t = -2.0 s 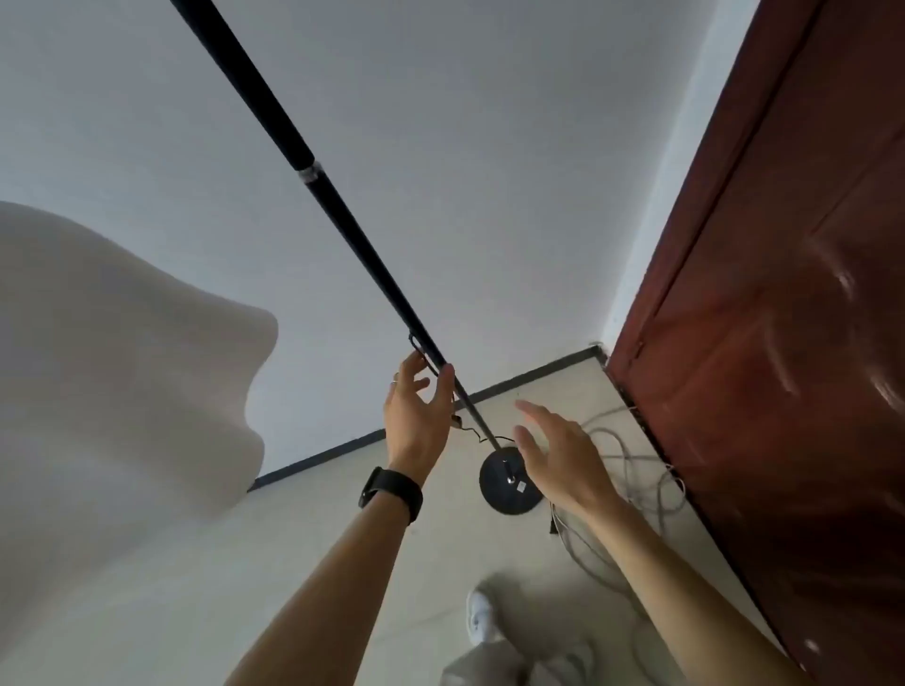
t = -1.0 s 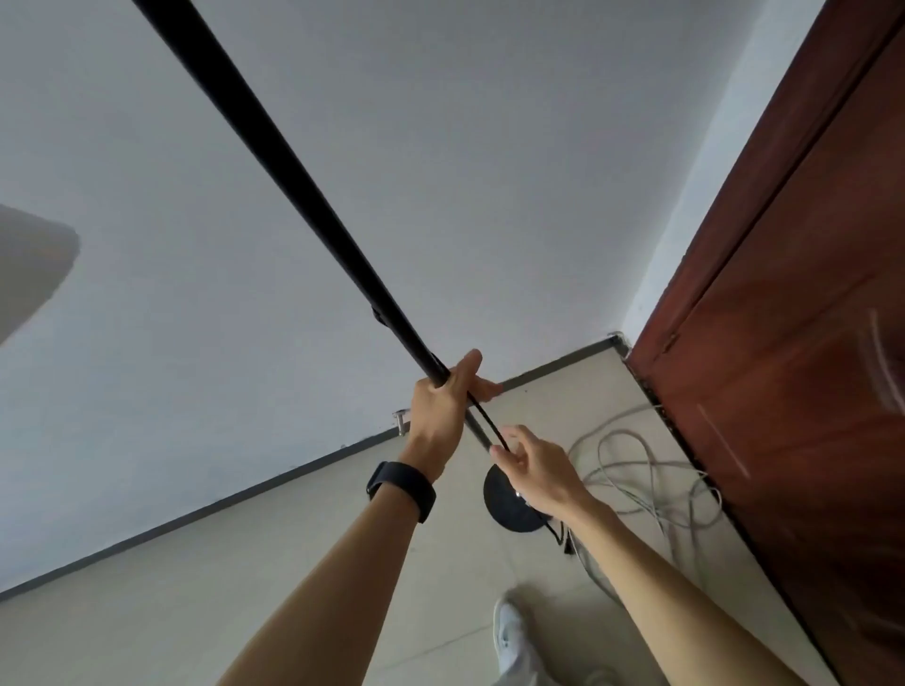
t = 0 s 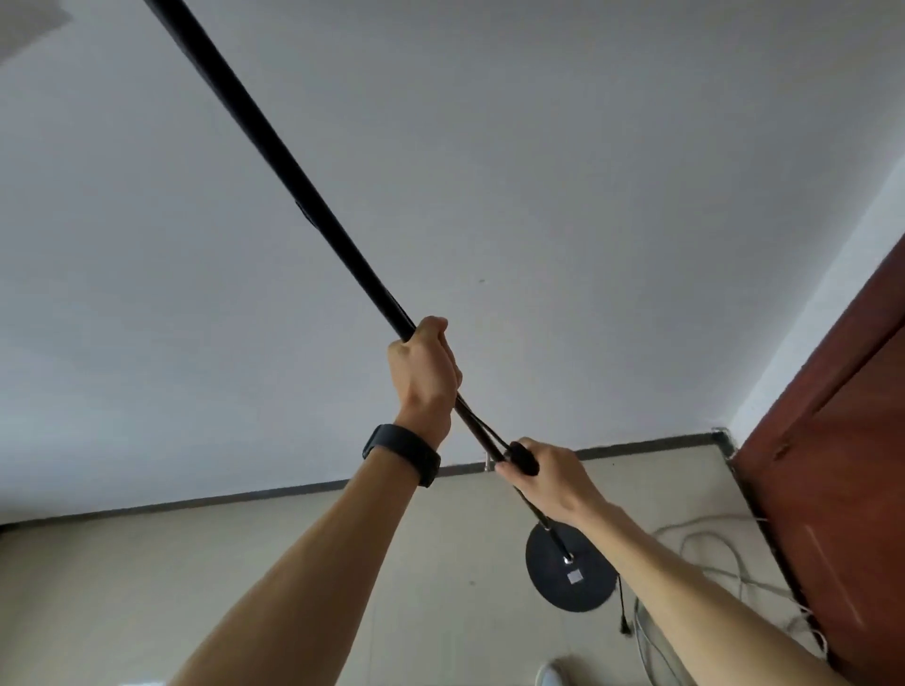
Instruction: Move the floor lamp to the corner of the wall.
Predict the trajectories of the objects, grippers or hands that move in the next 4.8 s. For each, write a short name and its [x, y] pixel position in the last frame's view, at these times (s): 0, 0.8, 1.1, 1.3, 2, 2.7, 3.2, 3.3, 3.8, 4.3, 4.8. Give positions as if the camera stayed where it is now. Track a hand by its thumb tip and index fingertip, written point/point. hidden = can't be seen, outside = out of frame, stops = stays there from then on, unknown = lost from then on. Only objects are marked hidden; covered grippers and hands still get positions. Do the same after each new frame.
black floor lamp: [396, 317] outside outside outside outside outside outside outside outside outside outside
black lamp power cord: [526, 464] outside outside outside outside outside outside outside outside outside outside
left hand: [442, 332]/[432, 355] outside outside outside outside outside outside outside outside outside outside
right hand: [497, 465]/[509, 471] outside outside outside outside outside outside outside outside outside outside

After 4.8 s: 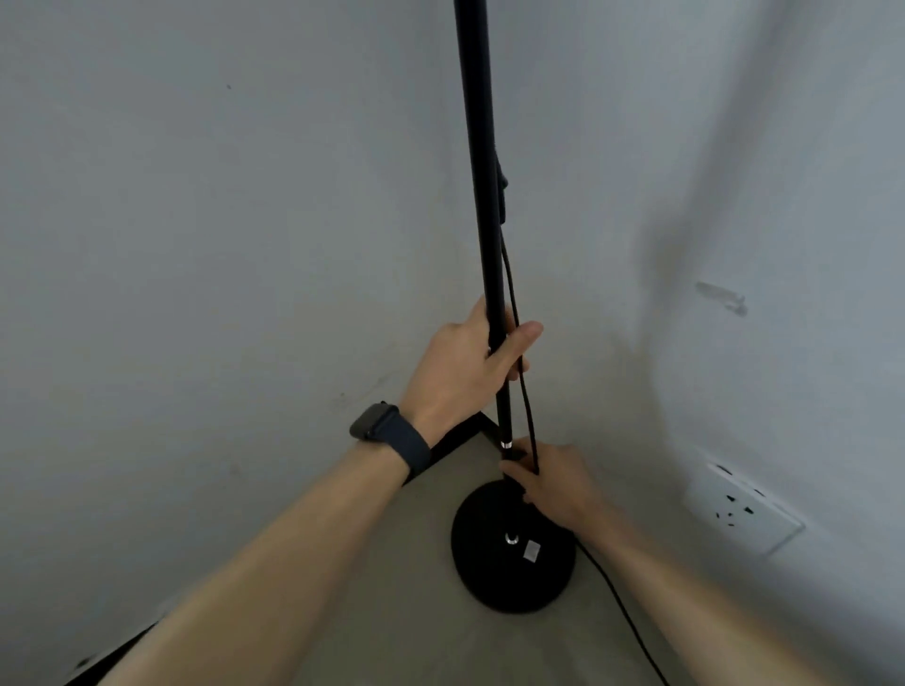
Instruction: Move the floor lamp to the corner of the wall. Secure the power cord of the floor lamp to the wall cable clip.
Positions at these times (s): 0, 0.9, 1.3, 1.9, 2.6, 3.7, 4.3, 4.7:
black floor lamp: [493, 290] [465, 258] [475, 403] stops
black lamp power cord: [526, 403] [501, 387] [617, 376] [702, 362] [740, 296] outside outside outside
left hand: [534, 320]/[516, 326] [501, 293]/[479, 302] [586, 376]/[527, 336] [660, 295]/[665, 307] [672, 266]/[657, 288] [816, 330]/[797, 365] [898, 354]/[881, 390] [899, 345]/[873, 380]
right hand: [502, 465]/[507, 459] [489, 439]/[495, 439] [626, 410]/[600, 438] [732, 405]/[724, 424] [844, 287]/[837, 295] outside outside outside

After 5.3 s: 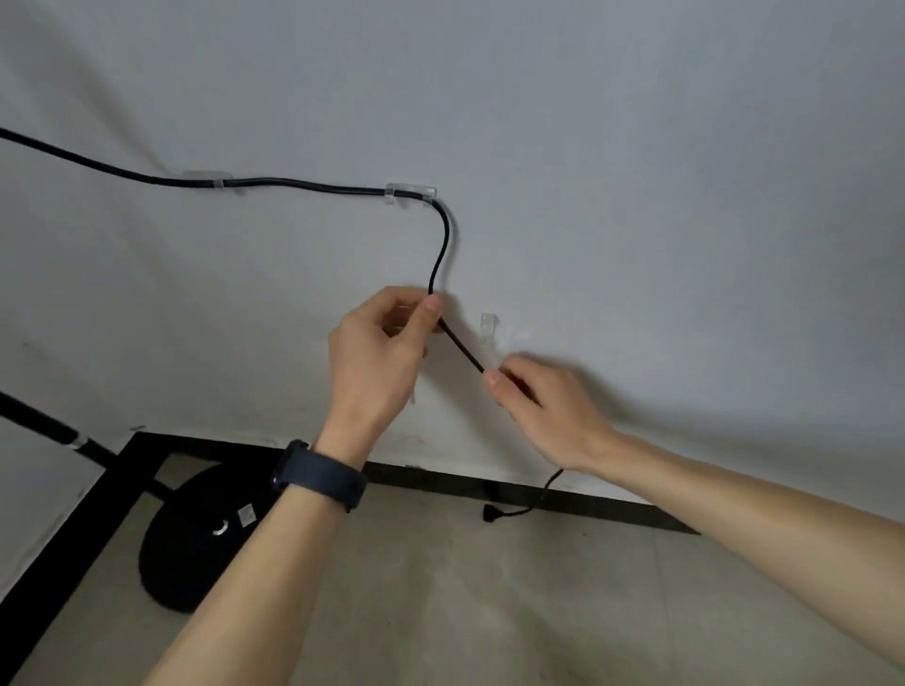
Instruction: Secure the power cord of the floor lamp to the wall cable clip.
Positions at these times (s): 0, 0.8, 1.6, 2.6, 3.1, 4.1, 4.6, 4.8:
black lamp power cord: [441, 257] [473, 270] [495, 290] [523, 327] [523, 330] [514, 323] [508, 332] [507, 334]
left hand: [432, 295]/[438, 299] [468, 301]/[469, 336] [429, 470]/[431, 483] [395, 458]/[403, 469] [377, 451]/[381, 451] [373, 452]/[360, 458] [392, 434]/[366, 435] [391, 441]/[373, 435]
right hand: [486, 372]/[507, 406] [496, 381]/[482, 407] [428, 428]/[426, 442] [429, 449]/[428, 457] [428, 433]/[420, 450] [493, 462]/[485, 478] [526, 475]/[521, 495] [536, 471]/[531, 487]

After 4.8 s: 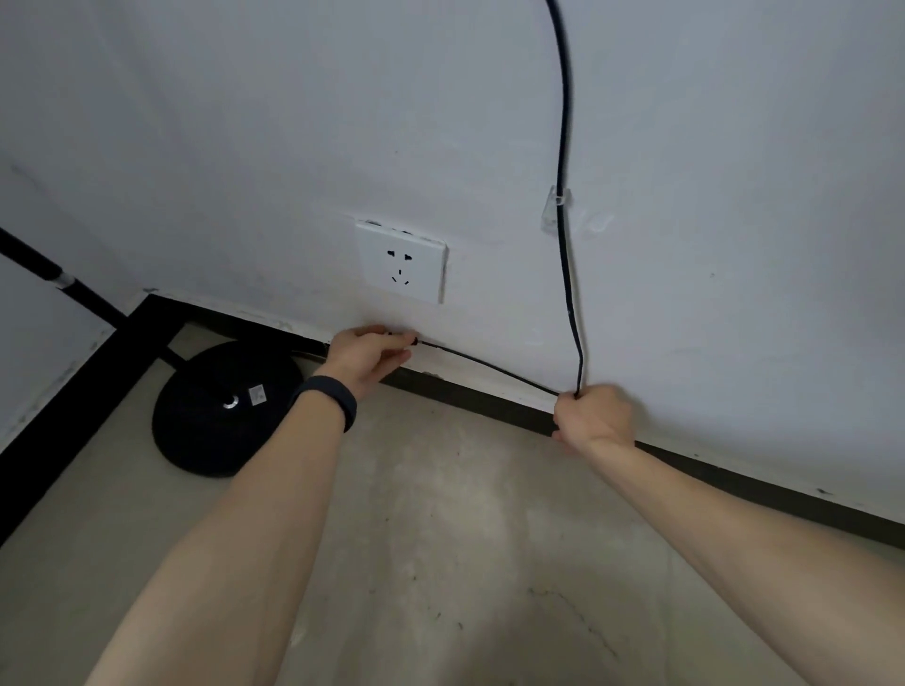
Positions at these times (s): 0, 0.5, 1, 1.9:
black lamp power cord: [563, 240] [552, 211] [551, 169] [551, 149]
left hand: [412, 342]/[393, 334] [399, 321]/[393, 329] [397, 327]/[394, 337] [408, 345]/[383, 338]
right hand: [565, 399]/[555, 416] [562, 384]/[546, 408] [531, 398]/[525, 410] [522, 443]/[531, 453]

